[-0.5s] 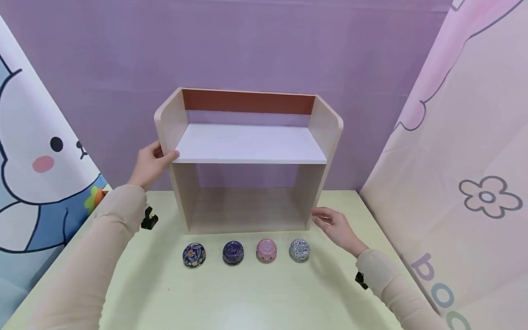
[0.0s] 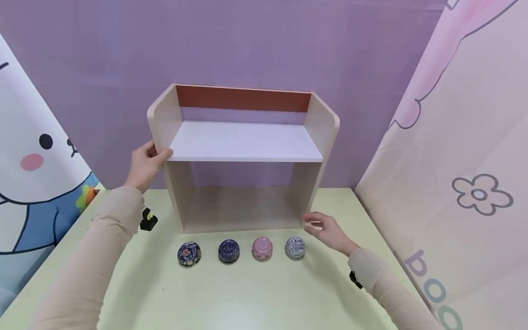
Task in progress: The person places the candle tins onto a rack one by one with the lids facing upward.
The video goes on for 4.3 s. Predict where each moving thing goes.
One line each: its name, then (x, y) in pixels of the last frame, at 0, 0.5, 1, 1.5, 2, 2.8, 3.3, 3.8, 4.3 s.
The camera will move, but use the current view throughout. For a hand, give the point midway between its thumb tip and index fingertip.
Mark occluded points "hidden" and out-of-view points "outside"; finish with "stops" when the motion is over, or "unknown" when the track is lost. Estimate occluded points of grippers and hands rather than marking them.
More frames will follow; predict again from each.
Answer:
black-and-white patterned candle tin: (295, 247) (295, 247) (295, 247) hidden hidden hidden (289, 231) (286, 223) (280, 216)
right hand: (302, 223) (294, 243) (291, 247) (288, 248) (289, 248) (290, 236) (285, 233) (281, 225) (276, 216)

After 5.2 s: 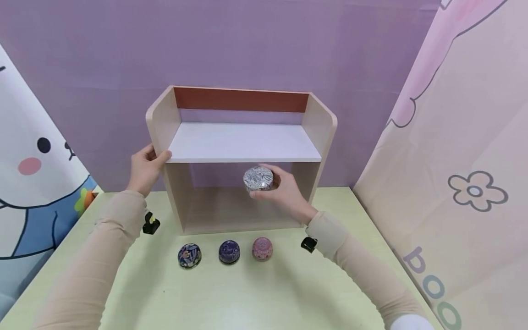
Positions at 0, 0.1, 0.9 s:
black-and-white patterned candle tin: hidden (255, 174) (217, 134)

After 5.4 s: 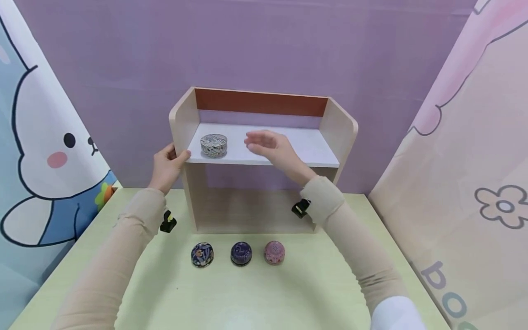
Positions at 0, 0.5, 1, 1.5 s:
right hand: (245, 141) (261, 195) (268, 228) (272, 251)

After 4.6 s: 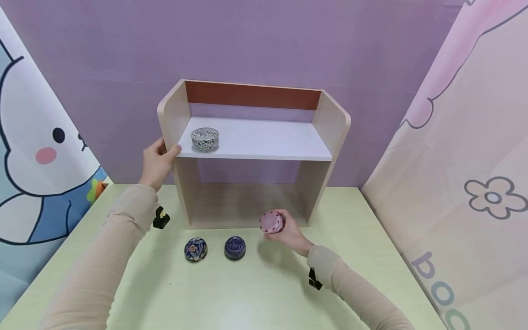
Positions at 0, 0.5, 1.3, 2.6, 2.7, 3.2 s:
pink candle tin with hearts: (272, 223) (275, 217) (274, 186) (253, 134) (253, 134) (245, 137)
right hand: (267, 225) (269, 221) (267, 186) (245, 132) (245, 132) (238, 136)

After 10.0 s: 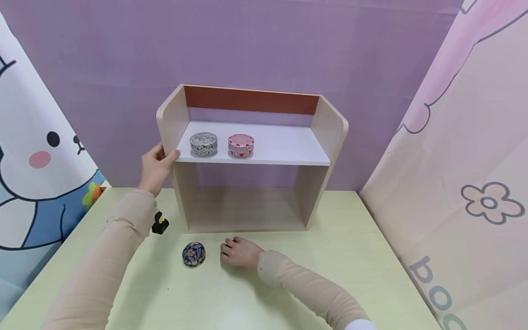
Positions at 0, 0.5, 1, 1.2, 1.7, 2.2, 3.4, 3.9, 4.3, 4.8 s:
dark purple candle tin: hidden hidden (232, 245) (235, 240) (240, 228) (247, 224) (278, 169) (285, 145) (280, 144) (281, 145)
right hand: (225, 254) (225, 249) (227, 245) (228, 242) (235, 229) (241, 225) (272, 168) (278, 142) (274, 141) (274, 142)

